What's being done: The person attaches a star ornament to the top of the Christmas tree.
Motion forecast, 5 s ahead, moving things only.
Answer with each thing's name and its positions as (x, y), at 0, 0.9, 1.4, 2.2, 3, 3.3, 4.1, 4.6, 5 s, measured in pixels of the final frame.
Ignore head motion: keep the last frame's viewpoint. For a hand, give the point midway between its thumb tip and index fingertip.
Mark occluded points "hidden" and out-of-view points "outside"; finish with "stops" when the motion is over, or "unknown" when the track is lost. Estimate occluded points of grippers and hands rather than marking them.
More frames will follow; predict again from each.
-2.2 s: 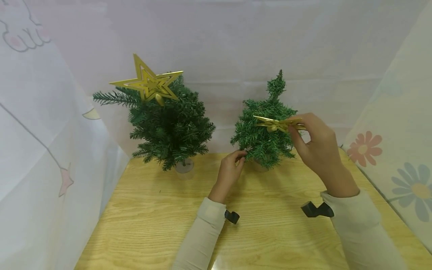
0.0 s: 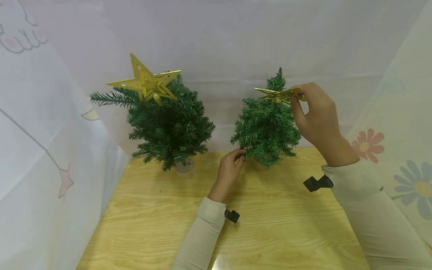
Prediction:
small gold star tree topper: (281, 95) (281, 85) (286, 76) (288, 63) (286, 59) (285, 61) (287, 57) (286, 56) (283, 57)
right hand: (286, 94) (287, 84) (293, 77) (296, 61) (294, 57) (293, 59) (296, 57) (295, 52) (295, 56)

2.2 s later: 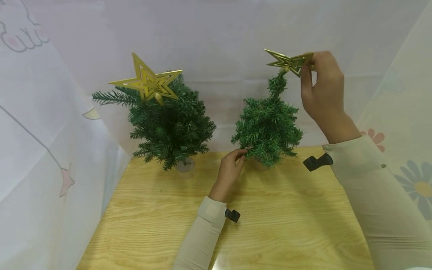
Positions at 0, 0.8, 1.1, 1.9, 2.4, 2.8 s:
right hand: (298, 61) (296, 58) (295, 59) (297, 57) (296, 52) (296, 56)

